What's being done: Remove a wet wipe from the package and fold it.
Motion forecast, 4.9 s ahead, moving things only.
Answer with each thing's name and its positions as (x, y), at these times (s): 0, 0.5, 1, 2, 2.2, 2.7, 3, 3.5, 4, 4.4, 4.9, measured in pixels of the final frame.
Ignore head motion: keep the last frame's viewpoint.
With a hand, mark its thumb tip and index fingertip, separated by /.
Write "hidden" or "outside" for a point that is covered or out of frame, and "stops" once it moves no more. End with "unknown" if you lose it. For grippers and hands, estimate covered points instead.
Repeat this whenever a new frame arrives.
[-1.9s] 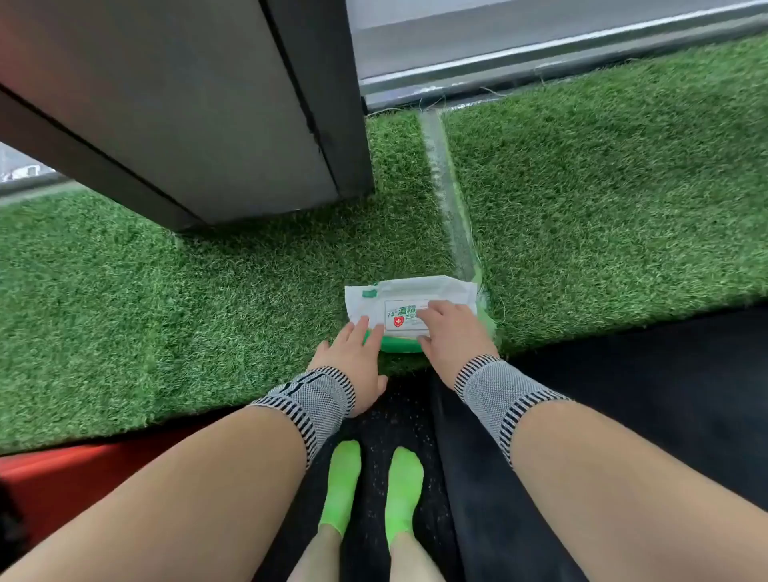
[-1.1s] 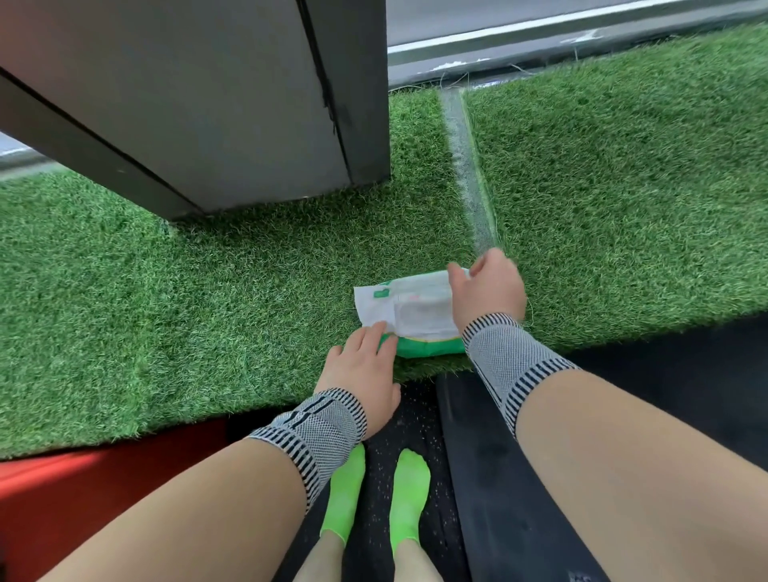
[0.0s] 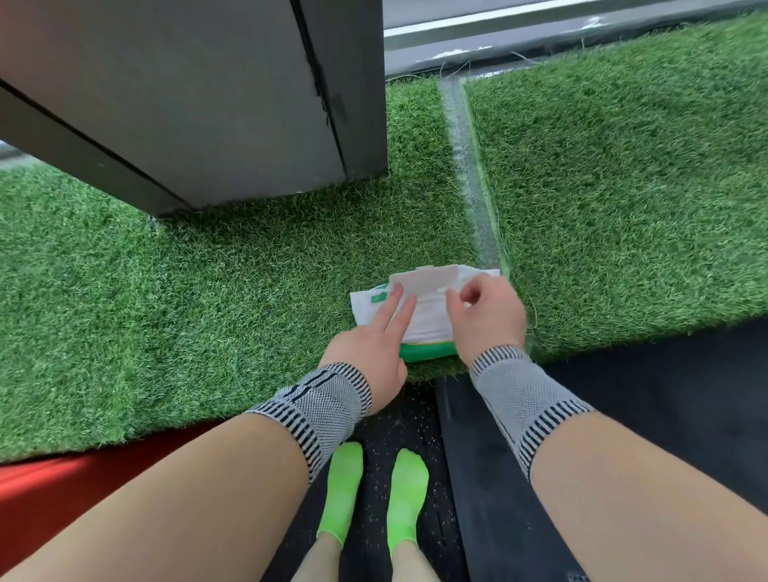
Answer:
white and green wet wipe package: (425, 312) (426, 311) (427, 312) (426, 309) (410, 283) stops
white wet wipe: hidden hidden (428, 316) (514, 263) (507, 274) outside hidden hidden hidden hidden hidden
left hand: (402, 352)/(408, 286) (398, 371)/(417, 313) (401, 370)/(419, 315) (414, 360)/(420, 317) (441, 294)/(445, 323) (716, 470)/(751, 490) unknown
right hand: (452, 282)/(462, 292) (425, 308)/(436, 313) (440, 311)/(441, 311) (522, 282)/(520, 279) (516, 294)/(523, 298) unknown

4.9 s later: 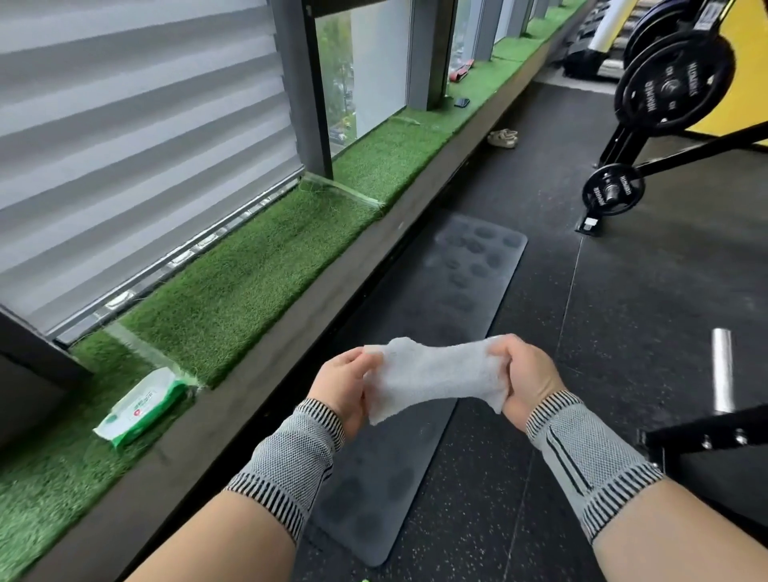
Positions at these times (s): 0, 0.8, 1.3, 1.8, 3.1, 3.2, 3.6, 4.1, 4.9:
white wet wipe: (434, 374) (418, 348) (411, 380) (394, 393) (410, 375) (409, 376) (403, 352) (406, 352) (422, 309)
left hand: (382, 358)/(393, 356) (355, 354)/(370, 340) (372, 356)/(391, 364) (406, 368)/(413, 374) (371, 367)/(397, 356) (377, 344)/(397, 342) (391, 339)/(387, 346) (389, 355)/(386, 321) (408, 309)/(399, 311)
right hand: (487, 350)/(479, 348) (462, 318)/(450, 306) (446, 330)/(425, 315) (403, 377)/(382, 331) (444, 356)/(434, 359) (430, 354)/(427, 359) (447, 317)/(436, 333) (415, 357)/(420, 311) (430, 312)/(431, 306)

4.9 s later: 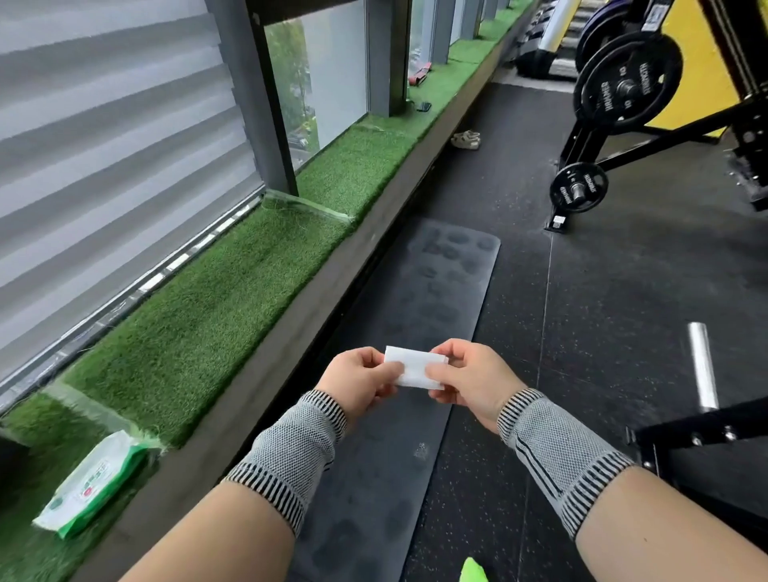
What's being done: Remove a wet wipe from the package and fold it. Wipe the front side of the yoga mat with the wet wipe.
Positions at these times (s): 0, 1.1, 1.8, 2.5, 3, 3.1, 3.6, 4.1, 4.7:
white wet wipe: (415, 367) (530, 199) (560, 148) (522, 149) (495, 211) (492, 221) (486, 248) (490, 252) (490, 238)
left hand: (398, 366)/(389, 371) (528, 197)/(527, 191) (551, 151)/(556, 145) (514, 157)/(513, 154) (492, 224)/(484, 220) (487, 236)/(480, 231) (479, 256)/(473, 245) stops
right hand: (425, 370)/(425, 364) (536, 199)/(529, 201) (562, 143)/(563, 148) (518, 145)/(526, 152) (492, 209)/(496, 212) (490, 219)/(493, 222) (489, 246)/(486, 248) (492, 248)/(489, 249) (494, 237)/(492, 238)

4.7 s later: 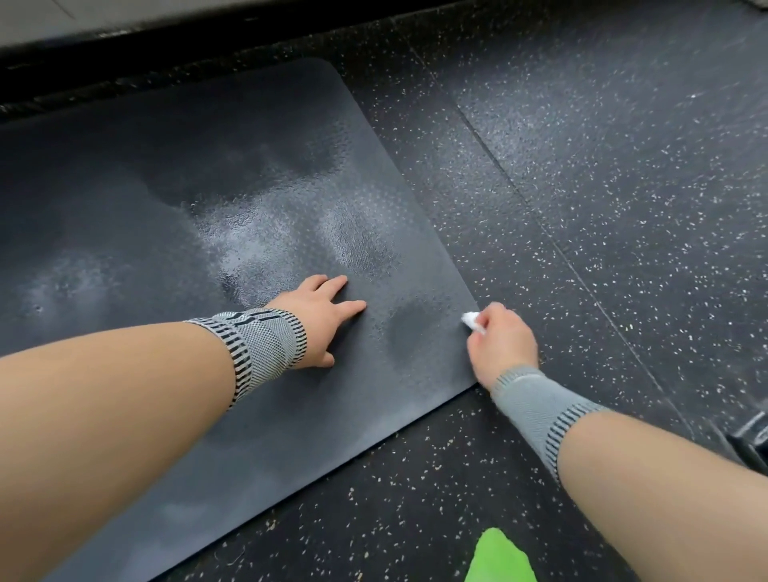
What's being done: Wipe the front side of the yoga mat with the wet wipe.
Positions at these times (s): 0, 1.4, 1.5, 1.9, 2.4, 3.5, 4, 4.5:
white wet wipe: (474, 322) (371, 320) (410, 292) (396, 291) (444, 262) (358, 271) (390, 241) (411, 216)
left hand: (336, 359)/(366, 296) (338, 357)/(368, 293) (339, 357)/(369, 294) (339, 355)/(368, 293) (336, 349)/(353, 280) (331, 341)/(353, 283) (333, 327)/(349, 286) (305, 253)/(274, 184)
right hand: (489, 329)/(483, 324) (385, 316)/(382, 310) (429, 294)/(424, 288) (413, 290)/(410, 285) (458, 265)/(456, 262) (371, 270)/(370, 267) (404, 239)/(405, 236) (424, 216)/(425, 214)

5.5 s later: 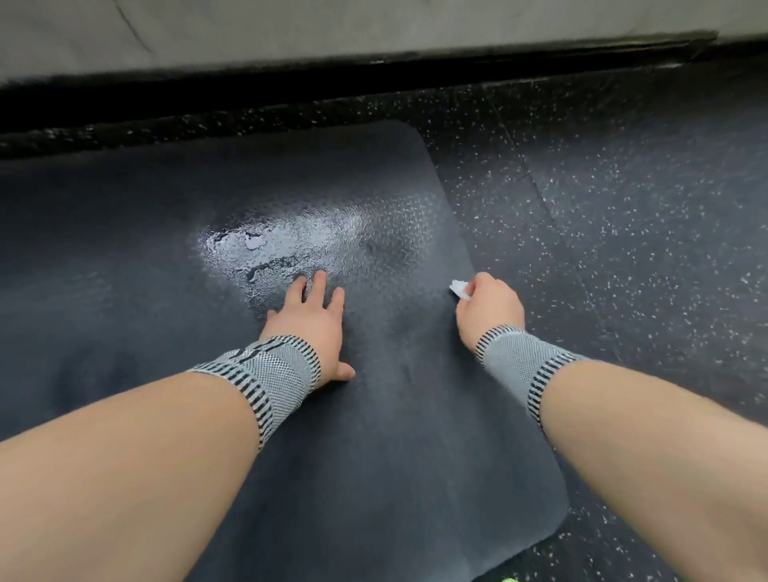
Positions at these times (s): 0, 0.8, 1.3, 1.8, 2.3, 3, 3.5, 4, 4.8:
white wet wipe: (461, 289) (461, 263) (418, 279) (378, 281) (415, 226) (365, 237) (396, 195) (409, 138) (366, 116)
left hand: (354, 370)/(338, 280) (361, 321)/(336, 285) (357, 321)/(343, 254) (360, 322)/(346, 254) (360, 319)/(348, 253) (355, 306)/(336, 248) (343, 284)/(314, 206) stops
right hand: (472, 294)/(473, 289) (474, 267)/(473, 265) (431, 281)/(430, 277) (389, 279)/(386, 275) (424, 222)/(424, 221) (376, 237)/(374, 230) (411, 192)/(407, 187) (419, 144)/(420, 136) (376, 122)/(375, 114)

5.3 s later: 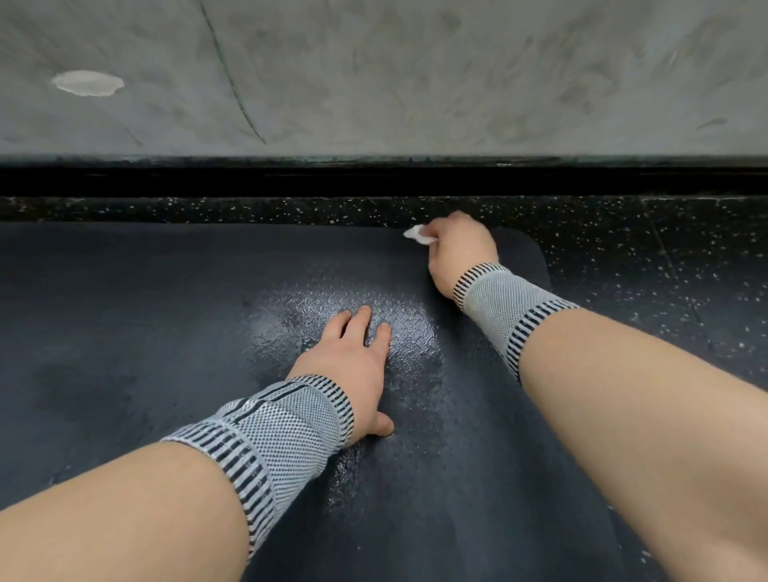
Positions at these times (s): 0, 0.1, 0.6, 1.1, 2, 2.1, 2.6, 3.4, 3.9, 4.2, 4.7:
white wet wipe: (419, 234) (401, 291) (403, 337) (410, 376) (439, 305) (411, 341) (451, 346) (418, 561) outside (434, 471) (453, 515)
left hand: (394, 423)/(387, 312) (394, 423)/(387, 312) (394, 422)/(387, 312) (393, 424)/(385, 312) (392, 425)/(385, 314) (393, 424)/(386, 312) (328, 544)/(355, 401) (325, 540)/(354, 399) (325, 542)/(354, 400) (325, 544)/(352, 404) outside/(377, 491)
right hand: (433, 243)/(422, 226) (418, 287)/(402, 279) (421, 328)/(402, 325) (431, 366)/(409, 363) (467, 311)/(453, 294) (432, 346)/(419, 329) (474, 362)/(458, 340) (450, 548)/(419, 549) outside (453, 495)/(432, 465) (473, 543)/(439, 508)

